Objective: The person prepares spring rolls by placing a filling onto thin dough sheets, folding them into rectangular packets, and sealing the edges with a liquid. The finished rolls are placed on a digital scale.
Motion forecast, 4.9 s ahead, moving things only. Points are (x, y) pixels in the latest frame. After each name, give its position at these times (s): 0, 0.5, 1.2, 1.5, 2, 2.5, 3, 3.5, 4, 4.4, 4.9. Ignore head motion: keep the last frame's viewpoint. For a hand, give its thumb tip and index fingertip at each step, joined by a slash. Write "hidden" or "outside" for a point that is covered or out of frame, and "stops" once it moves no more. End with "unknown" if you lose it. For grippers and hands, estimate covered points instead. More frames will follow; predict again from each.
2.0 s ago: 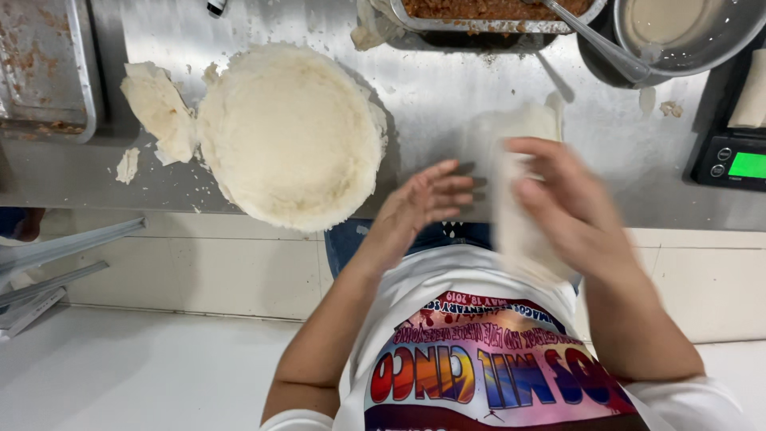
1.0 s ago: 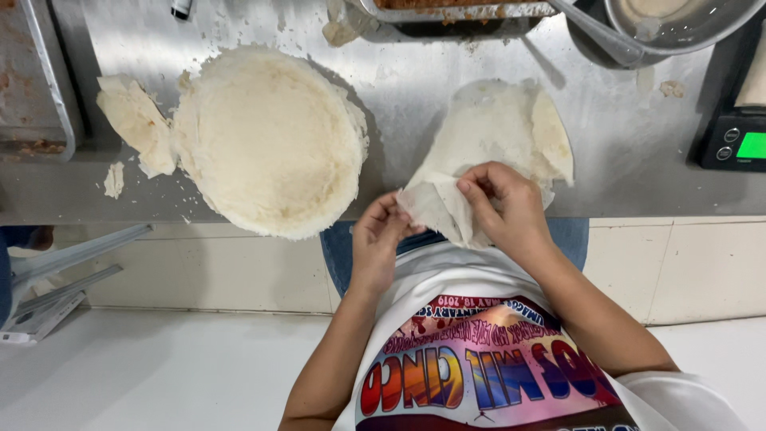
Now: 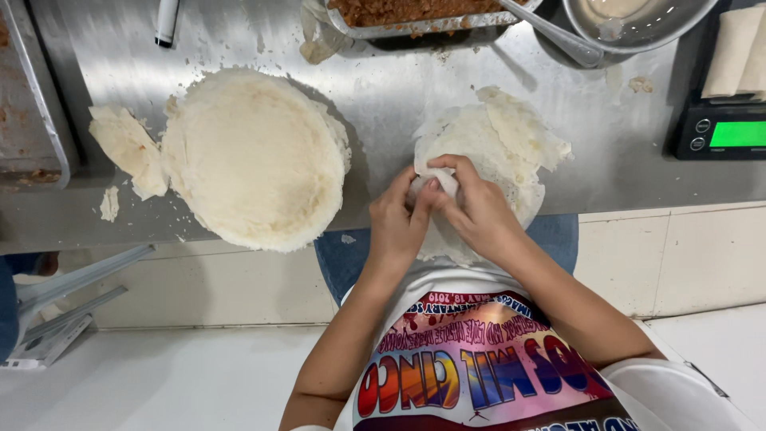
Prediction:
thin spring roll wrapper: (485, 168) (479, 184) (478, 190) (482, 184) (473, 188) (454, 191) (457, 171) (458, 171) (537, 156) (501, 164) (490, 167)
torn thin wrapper sheet: hidden hidden hidden hidden hidden hidden hidden hidden (385, 176) (282, 209) (285, 174)
left hand: (433, 184)/(420, 170) (462, 174)/(436, 156) (458, 166)/(452, 154) (460, 162)/(448, 155) (460, 221)/(440, 196) (413, 215)/(422, 236) (436, 191)/(437, 193) (442, 179)/(448, 175) (343, 172)/(353, 179) (207, 160)/(220, 159) (396, 190)/(386, 202)
right hand: (434, 196)/(435, 167) (472, 165)/(466, 155) (478, 155)/(489, 143) (507, 155)/(495, 143) (489, 219)/(473, 220) (448, 196)/(439, 191) (434, 225)/(449, 179) (458, 181)/(468, 155) (615, 116)/(605, 133) (582, 113)/(570, 122) (552, 119)/(552, 123)

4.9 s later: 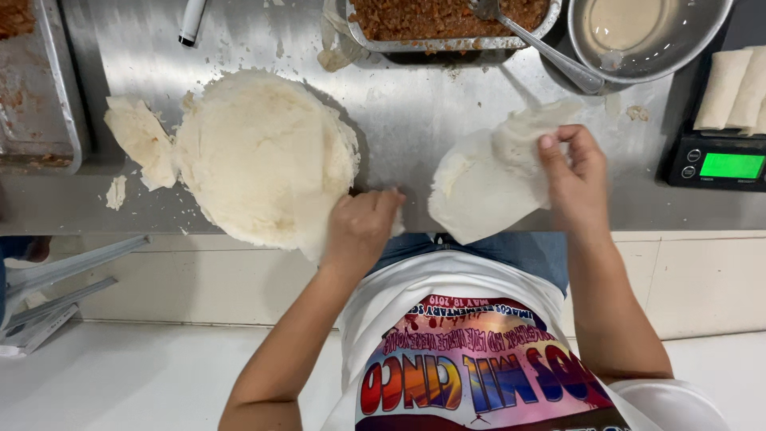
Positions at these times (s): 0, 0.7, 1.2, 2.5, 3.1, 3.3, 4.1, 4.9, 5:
thin spring roll wrapper: (493, 180) (521, 173) (516, 179) (461, 138) (461, 138) (461, 138) (461, 138) (449, 158) (447, 161)
torn thin wrapper sheet: (293, 174) (269, 168) stops
small wrapper scrap: hidden (567, 115) (624, 149) (589, 168) stops
metal fork: (531, 41) (531, 41) (531, 41) (558, 10) (516, 20) (504, 22) (504, 152) (536, 40) (545, 42)
portion of meat filling: hidden hidden hidden hidden hidden (420, 29) (437, 166) (437, 189) (437, 192)
left hand: (401, 197)/(390, 207) (457, 166)/(456, 168) (472, 162)/(464, 159) (429, 171)/(444, 144) (434, 194)/(441, 180) (406, 185)/(416, 165) (416, 218)/(424, 212) (425, 188)/(422, 189) (430, 209)/(428, 202)
right hand: (553, 138)/(553, 142) (574, 140)/(587, 139) (639, 169)/(652, 176) (630, 29)/(586, 9) (543, 24)/(519, 15) (527, 25)/(507, 18) (558, 149)/(528, 148) (510, 97)/(508, 82) (583, 90)/(595, 91)

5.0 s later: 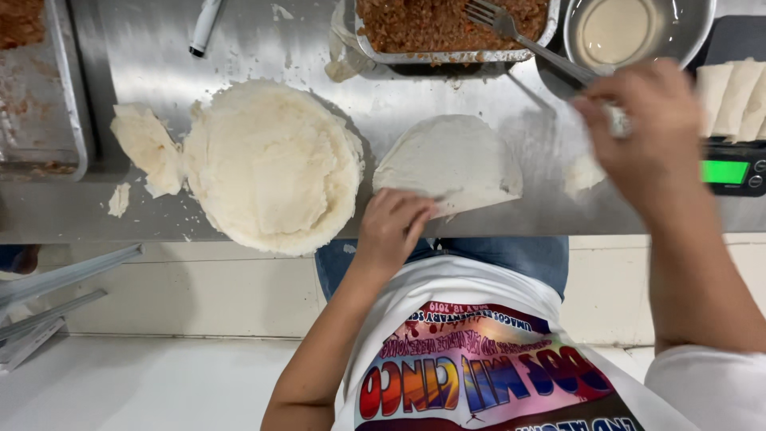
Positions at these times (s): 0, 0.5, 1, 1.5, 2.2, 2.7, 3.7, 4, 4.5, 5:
thin spring roll wrapper: (449, 164) (447, 177) (448, 165) (446, 167) (426, 161) (421, 170) (445, 168) (440, 165) (441, 158) (438, 156)
small wrapper scrap: (583, 175) (548, 164) (449, 178) (440, 179) hidden hidden hidden hidden hidden hidden
left hand: (433, 211)/(431, 203) (439, 238)/(443, 237) (439, 198)/(436, 192) (416, 217)/(413, 207) (437, 191)/(440, 186) (398, 211)/(402, 204) (441, 207)/(435, 208) (428, 189)/(434, 185) (431, 183)/(434, 168) (430, 152)/(418, 151)
right hand: (579, 96)/(591, 96) (551, 168)/(550, 154) (460, 225)/(458, 216) (453, 204)/(447, 199) (435, 195)/(430, 193) (432, 200)/(425, 190) (451, 197)/(441, 196) (446, 186)/(451, 181) (448, 176)/(445, 171) (445, 149)/(452, 148)

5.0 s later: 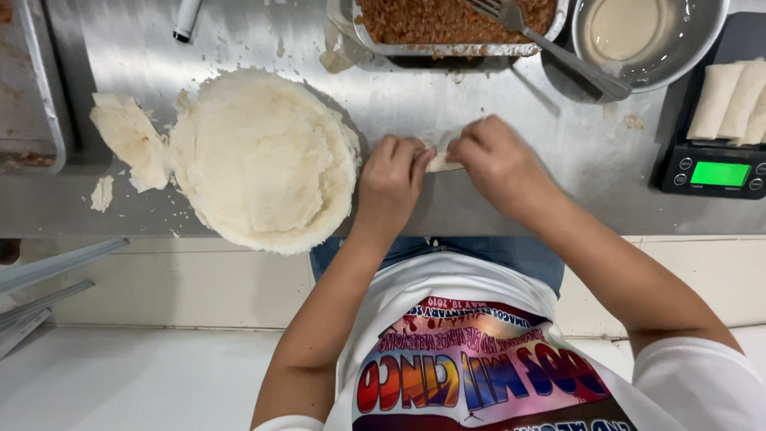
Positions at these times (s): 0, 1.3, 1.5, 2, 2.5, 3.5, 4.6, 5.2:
thin spring roll wrapper: (440, 153) (472, 175) (482, 166) (432, 152) (442, 160) (494, 206) hidden hidden
torn thin wrapper sheet: (270, 168) (270, 168) (270, 168) (270, 168) (270, 168) (270, 168) (296, 154) (361, 188)
left hand: (433, 151)/(421, 149) (477, 175)/(488, 156) (486, 165)/(496, 134) (428, 146)/(435, 125) (425, 156)/(425, 141) (493, 213)/(494, 188) (351, 171)/(293, 139) (330, 184)/(338, 164)
right hand: (448, 147)/(456, 146) (628, 95)/(650, 78) (493, 134)/(536, 194) (453, 186)/(456, 155) (454, 142)/(456, 148) (513, 214)/(508, 193) (610, 136)/(619, 114) (414, 159)/(383, 109)

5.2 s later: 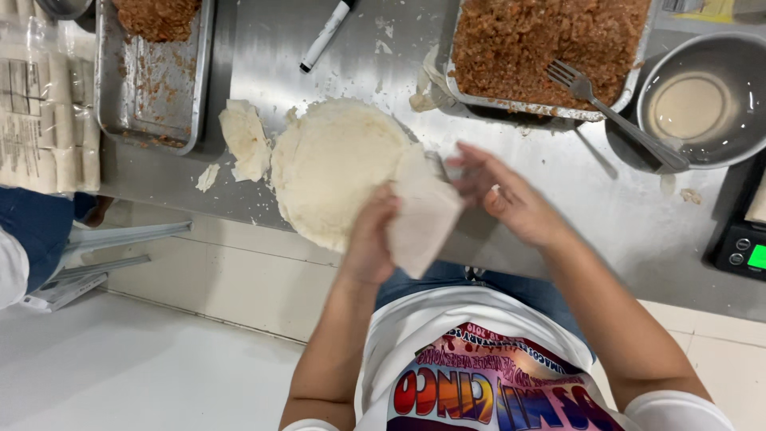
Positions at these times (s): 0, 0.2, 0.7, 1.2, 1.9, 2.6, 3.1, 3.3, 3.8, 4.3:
torn thin wrapper sheet: (423, 215) (462, 217) (512, 200) (493, 190) (467, 176) (475, 177) (353, 171) stops
bunch of round wrappers: hidden hidden (348, 172) (476, 239) (545, 233) (570, 223) (548, 216) (536, 218) stops
left hand: (401, 205)/(411, 190) (410, 207)/(404, 192) (408, 217)/(399, 186) (389, 223)/(410, 219) (477, 266)/(477, 239) (433, 203)/(448, 194) (437, 247)/(424, 217) (475, 252)/(468, 230) (462, 252)/(461, 236) (481, 264)/(478, 243)
right hand: (485, 193)/(461, 151) (469, 223)/(463, 212) (526, 178)/(530, 164) (528, 214)/(528, 188) (526, 274)/(539, 257) (541, 276)/(534, 257) (494, 243)/(495, 231) (492, 235)/(484, 231) (476, 269)/(488, 244) (491, 257)/(490, 252)

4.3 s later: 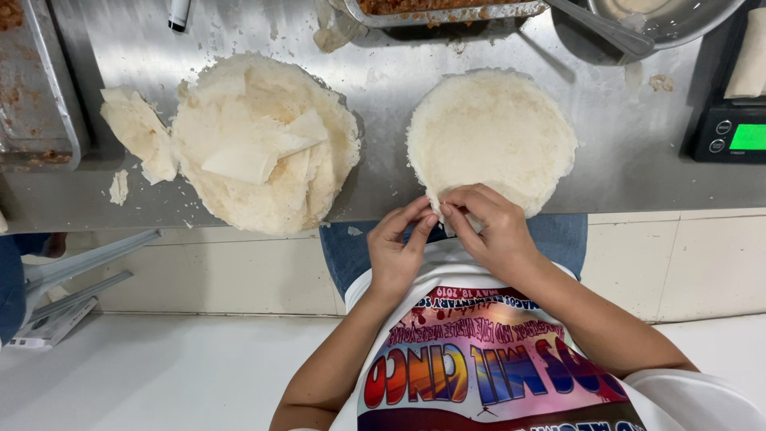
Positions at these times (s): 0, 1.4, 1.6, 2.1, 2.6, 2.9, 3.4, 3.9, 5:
bunch of round wrappers: (491, 146) (488, 169) (485, 175) (501, 181) (545, 154) (458, 147) (467, 150) (476, 152) (487, 173)
bunch of round wrappers: hidden hidden hidden (396, 179) (264, 134) stops
left hand: (435, 217)/(427, 195) (427, 179)/(422, 169) (415, 176)/(420, 173) (345, 154)/(347, 144) (357, 180)/(332, 138) (395, 192)/(405, 182) (426, 212)/(416, 187) (405, 177)/(404, 164) (426, 189)/(426, 188)
right hand: (441, 209)/(439, 203) (456, 182)/(453, 162) (461, 168)/(474, 152) (532, 144)/(538, 147) (508, 174)/(517, 150) (427, 171)/(419, 174) (419, 176)/(416, 169) (420, 195)/(417, 194) (469, 175)/(472, 166)

